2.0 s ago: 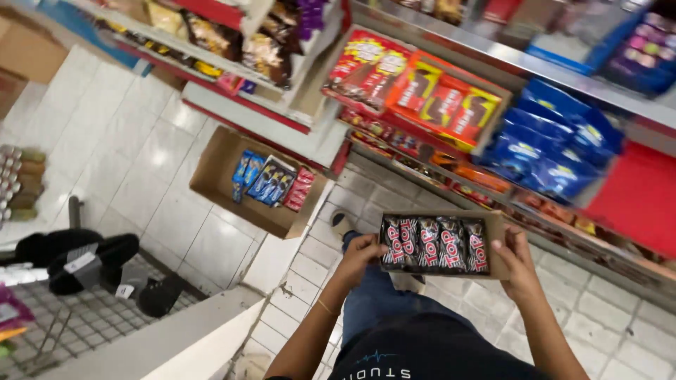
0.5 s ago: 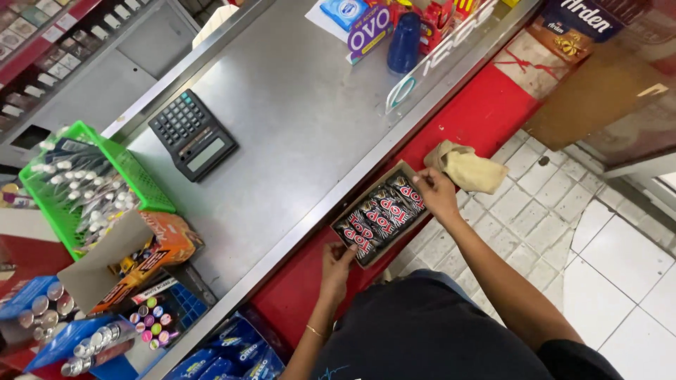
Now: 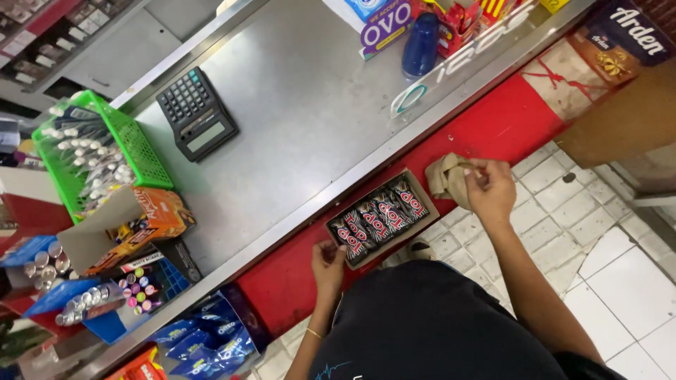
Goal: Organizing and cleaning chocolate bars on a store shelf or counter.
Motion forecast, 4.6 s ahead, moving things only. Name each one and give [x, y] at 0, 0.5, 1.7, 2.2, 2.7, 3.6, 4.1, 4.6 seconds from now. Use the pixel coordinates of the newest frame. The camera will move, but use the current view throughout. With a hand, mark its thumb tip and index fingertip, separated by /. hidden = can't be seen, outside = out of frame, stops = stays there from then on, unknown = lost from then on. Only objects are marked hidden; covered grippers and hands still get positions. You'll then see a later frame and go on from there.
cardboard TOP display box: [382, 217] [383, 219] [384, 219] [386, 224] [394, 227] [378, 220] [375, 218] [396, 211]
beige cleaning cloth: [452, 178] [446, 184] [483, 202] [474, 176] [472, 171] stops
bunch of black TOP chocolate bars: [380, 218] [382, 222] [388, 221] [386, 227] [389, 231] [376, 225] [374, 231] hidden
left hand: [346, 246]/[333, 241] [367, 245]/[366, 242] [395, 229]/[399, 214] [351, 252]/[336, 244] [367, 267]/[336, 245] [349, 261]/[321, 227] [355, 269]/[318, 229] [364, 257]/[345, 222]
right hand: [463, 175]/[470, 163] [454, 194]/[463, 184] [479, 184]/[476, 188] [468, 169]/[472, 140] [436, 210]/[433, 191] [427, 197]/[425, 187] [424, 199]/[423, 192] [446, 199]/[440, 193]

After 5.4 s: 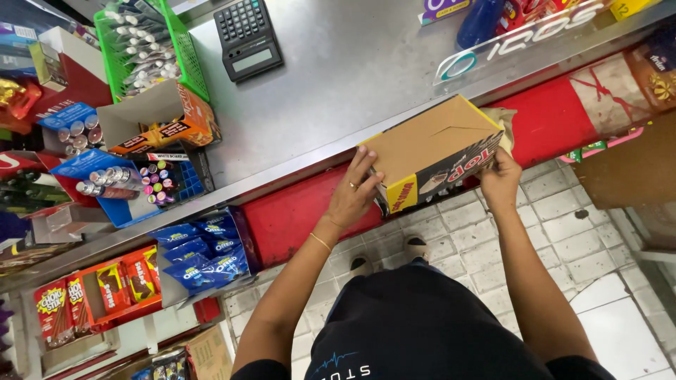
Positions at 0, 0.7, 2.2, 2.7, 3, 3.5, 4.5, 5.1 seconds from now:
cardboard TOP display box: [431, 154] [437, 181] [622, 151] [609, 158] [619, 161] [649, 191] [469, 192] [307, 231]
left hand: [379, 181]/[385, 171] [375, 214]/[381, 208] [566, 131]/[536, 117] [552, 139]/[516, 131] [549, 138]/[517, 132] [544, 154]/[539, 120] [389, 208]/[372, 184] [265, 242]/[259, 231]
right hand: [480, 167]/[478, 152] [549, 187]/[507, 169] [629, 182]/[634, 189] [623, 186]/[632, 191] [623, 193]/[651, 193] [656, 227]/outside [532, 207]/[523, 169] [358, 224]/[355, 201]

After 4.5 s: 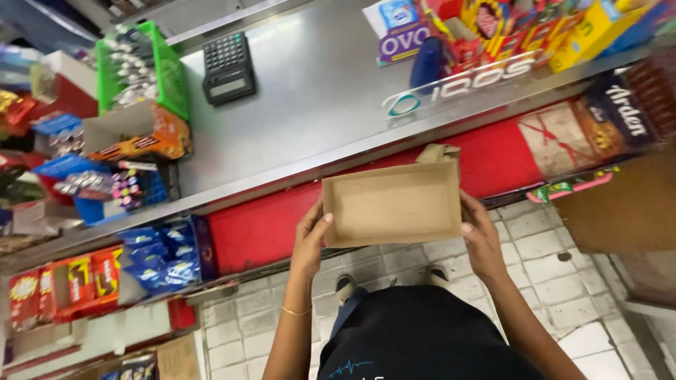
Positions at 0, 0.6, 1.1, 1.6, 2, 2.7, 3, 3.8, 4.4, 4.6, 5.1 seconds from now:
cardboard TOP display box: [392, 204] [260, 236] [258, 235] [265, 231] stops
beige cleaning cloth: [438, 155] [438, 155] [438, 155] [438, 155] [438, 155] [436, 182] [432, 186] [456, 179] [479, 204] [487, 198] [489, 210]
black TOP chocolate bar: [377, 187] [377, 187] [377, 187] [377, 187] [377, 187] [386, 197] [390, 189] [420, 188] [458, 196] [457, 194] [422, 190]
left hand: [330, 217]/[323, 195] [227, 243]/[225, 233] [235, 236]/[235, 232] [238, 239]/[220, 231] [255, 230]/[253, 225] [382, 208]/[392, 200] [392, 197]/[389, 179] [432, 170]/[422, 171] [476, 180]/[466, 176] [464, 170]/[468, 173] [413, 172]/[416, 159]
right hand: [461, 226]/[459, 192] [319, 236]/[320, 215] [316, 242]/[315, 215] [327, 233]/[326, 215] [438, 201]/[436, 205] [440, 181]/[458, 179] [437, 186]/[444, 192] [454, 195]/[487, 172] [486, 190]/[473, 192] [509, 193]/[474, 184] [489, 190]/[483, 176]

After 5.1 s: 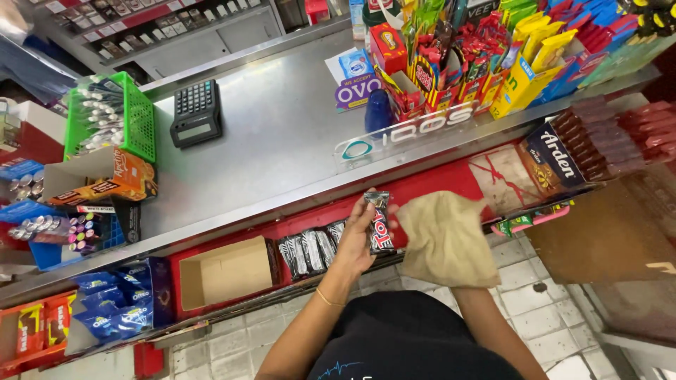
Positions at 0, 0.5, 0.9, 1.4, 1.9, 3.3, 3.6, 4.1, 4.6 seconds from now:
beige cleaning cloth: [446, 239] [405, 243] [430, 218] [357, 258] [375, 243] [415, 252] [422, 252] [430, 237] [418, 232]
black TOP chocolate bar: [379, 223] [385, 239] [391, 241] [315, 223] [259, 262] [273, 257] stops
black TOP chocolate bar: hidden hidden hidden hidden hidden hidden [339, 243] [371, 217] [379, 236]
left hand: [369, 206]/[373, 193] [374, 201]/[399, 205] [397, 231]/[393, 216] [307, 213]/[304, 202] [261, 246]/[256, 247] [315, 249]/[318, 245] [341, 253]/[350, 249] [357, 205]/[365, 199] [368, 222]/[375, 215]
right hand: [447, 218]/[442, 204] [388, 234]/[399, 221] [433, 205]/[436, 197] [352, 251]/[348, 236] [380, 236]/[380, 219] [402, 248]/[417, 237] [386, 258]/[419, 244] [451, 222]/[432, 219] [394, 225]/[392, 209]

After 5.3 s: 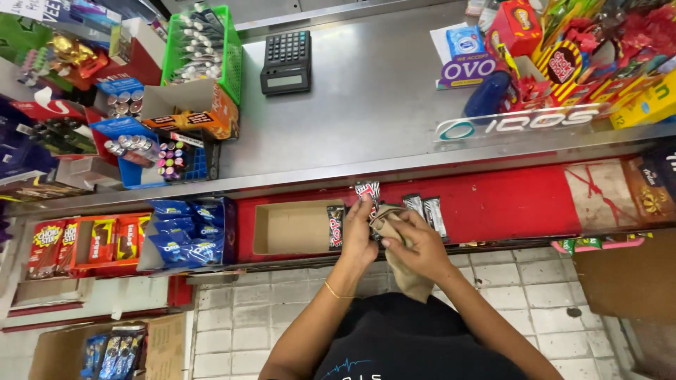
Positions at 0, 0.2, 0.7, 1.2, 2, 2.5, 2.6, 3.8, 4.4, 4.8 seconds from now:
beige cleaning cloth: [402, 256] [382, 262] [366, 255] [422, 264] [405, 284] [468, 262] [483, 260] [507, 236] [464, 212] [430, 218]
black TOP chocolate bar: [369, 204] [341, 213] [329, 238] [309, 220] [324, 222] [318, 223] [318, 223] [312, 225] stops
black TOP chocolate bar: [414, 208] [414, 208] [414, 208] [414, 208] [414, 208] [414, 208] [414, 208] [450, 200] [428, 215] [411, 195]
left hand: [363, 195]/[368, 196] [343, 205]/[346, 201] [333, 252]/[334, 235] [313, 211]/[311, 214] [329, 222]/[316, 207] [318, 217]/[316, 206] [320, 212]/[322, 209] [438, 179]/[454, 192] [433, 196]/[435, 207] [406, 176]/[413, 192]
right hand: [386, 243]/[386, 226] [368, 257]/[365, 241] [350, 238]/[351, 221] [436, 238]/[437, 234] [369, 271]/[411, 267] [446, 255]/[487, 233] [462, 255]/[501, 231] [510, 231]/[509, 227] [459, 202]/[466, 182] [418, 232]/[415, 210]

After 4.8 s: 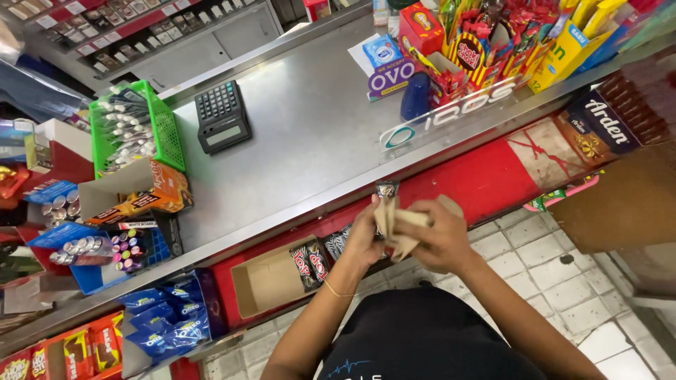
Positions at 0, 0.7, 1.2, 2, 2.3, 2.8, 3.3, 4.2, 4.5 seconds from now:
beige cleaning cloth: [410, 226] [373, 232] [347, 273] [420, 269] [428, 274] [438, 273] [453, 265] [492, 257] [502, 254]
black TOP chocolate bar: [386, 209] [332, 224] [272, 240] [297, 268] [296, 265] [299, 266] [290, 269] stops
left hand: [376, 192]/[387, 205] [327, 220]/[331, 207] [269, 234]/[269, 229] [298, 261]/[294, 260] [302, 268]/[294, 261] [304, 272]/[296, 263] [328, 279]/[322, 264] [361, 251]/[370, 245] [359, 249]/[369, 243]
right hand: [404, 243]/[394, 223] [368, 217]/[364, 222] [348, 261]/[345, 267] [444, 239]/[423, 234] [455, 238]/[432, 233] [470, 235]/[444, 234] [491, 232]/[462, 234] [539, 228]/[501, 231] [452, 250]/[502, 214]

